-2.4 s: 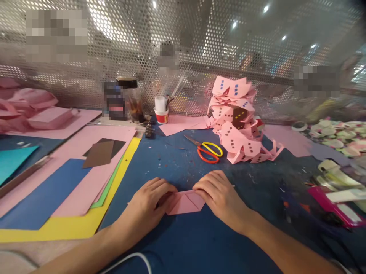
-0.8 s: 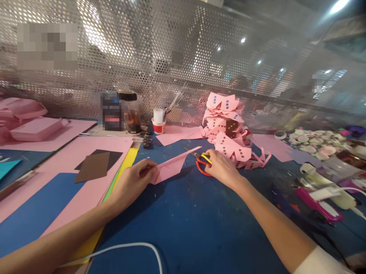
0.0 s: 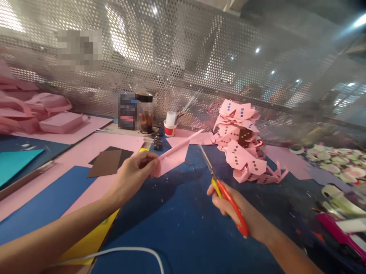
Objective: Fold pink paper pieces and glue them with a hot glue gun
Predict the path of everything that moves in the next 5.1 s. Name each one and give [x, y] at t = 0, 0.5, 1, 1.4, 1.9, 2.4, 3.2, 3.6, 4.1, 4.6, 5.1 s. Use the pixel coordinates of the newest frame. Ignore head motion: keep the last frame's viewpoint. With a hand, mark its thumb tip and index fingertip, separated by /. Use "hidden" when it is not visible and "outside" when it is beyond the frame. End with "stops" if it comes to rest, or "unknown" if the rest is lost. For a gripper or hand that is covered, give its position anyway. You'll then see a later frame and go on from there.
folded pink paper piece: [172, 158] [169, 152] [176, 161] [179, 163] stops
red and yellow scissors: [218, 186] [210, 200] [205, 205] [205, 206] [204, 205] [204, 204] stops
left hand: [158, 160]/[161, 162] [157, 156]/[158, 157] [163, 162]/[165, 163] [165, 164]/[167, 168] [166, 165]/[167, 170] stops
right hand: [211, 198]/[210, 195] [209, 212]/[215, 219] [203, 216]/[209, 222] [204, 215]/[209, 222] [206, 215]/[210, 222] [208, 216]/[210, 223] [207, 215]/[209, 223] [205, 216]/[209, 222] [206, 217]/[208, 222] [208, 214]/[212, 220] [204, 211]/[210, 219]

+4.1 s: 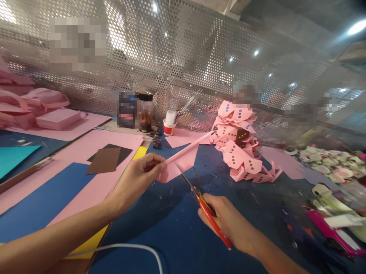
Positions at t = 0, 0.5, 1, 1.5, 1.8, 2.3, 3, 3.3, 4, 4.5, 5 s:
folded pink paper piece: [179, 162] [179, 162] [178, 162] [173, 155] [183, 175] [193, 216] [199, 226] [199, 224] [197, 223] stops
red and yellow scissors: [202, 200] [202, 201] [200, 200] [215, 192] [215, 176] stops
left hand: [166, 164]/[167, 168] [166, 164]/[167, 168] [165, 164]/[167, 169] [162, 158]/[162, 163] [172, 171]/[170, 176] [181, 203]/[181, 203] [191, 226]/[195, 229] [192, 235]/[195, 236] [192, 232]/[191, 236] [188, 229]/[193, 227] [188, 230]/[197, 225]
right hand: [204, 213]/[206, 218] [205, 210]/[209, 216] [202, 208]/[208, 215] [215, 198]/[220, 202] [218, 178]/[219, 172] [221, 203]/[215, 199] [208, 211]/[205, 212] [209, 211]/[207, 213] [206, 218]/[201, 219] [204, 221]/[199, 220] [203, 222]/[198, 221]

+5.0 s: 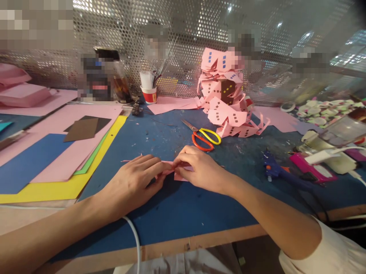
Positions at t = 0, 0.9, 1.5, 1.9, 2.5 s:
left hand: [162, 175]/[172, 171] [164, 178]/[167, 176] stops

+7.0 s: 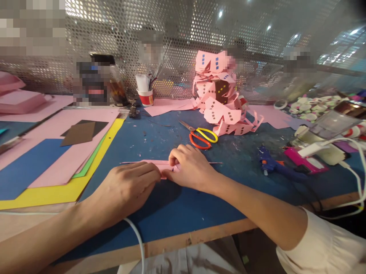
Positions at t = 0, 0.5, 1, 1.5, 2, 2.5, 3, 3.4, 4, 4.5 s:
folded pink paper piece: [166, 168] [167, 168] [170, 169] [170, 168] [172, 168] stops
right hand: [166, 172]/[174, 166] [169, 175]/[173, 166] [174, 161]/[174, 164] [172, 185]/[177, 175] [177, 171]/[180, 170] [177, 173]/[179, 171] [176, 179]/[180, 173] [179, 175]/[180, 174] [182, 165]/[178, 164] [181, 162]/[179, 159]

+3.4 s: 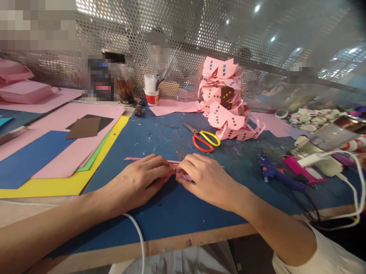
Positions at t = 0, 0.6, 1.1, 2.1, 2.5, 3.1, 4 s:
right hand: [182, 176]/[183, 175] [186, 166]/[182, 164] [185, 163]/[183, 160] [192, 181]/[181, 181] [191, 180]/[182, 181] [184, 175]/[184, 176] [186, 173]/[185, 176]

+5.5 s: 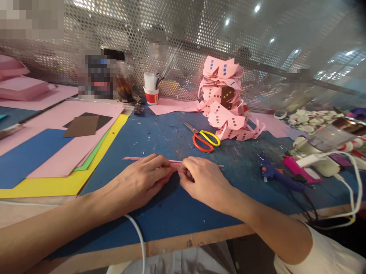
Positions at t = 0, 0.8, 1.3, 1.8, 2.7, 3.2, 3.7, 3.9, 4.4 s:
right hand: [184, 172]/[186, 175] [184, 171]/[186, 175] [184, 172]/[187, 175] [184, 171]/[188, 175] [189, 176]/[179, 174] [189, 175]/[179, 174] [191, 175]/[180, 175] [190, 176]/[181, 178] [194, 180]/[181, 181]

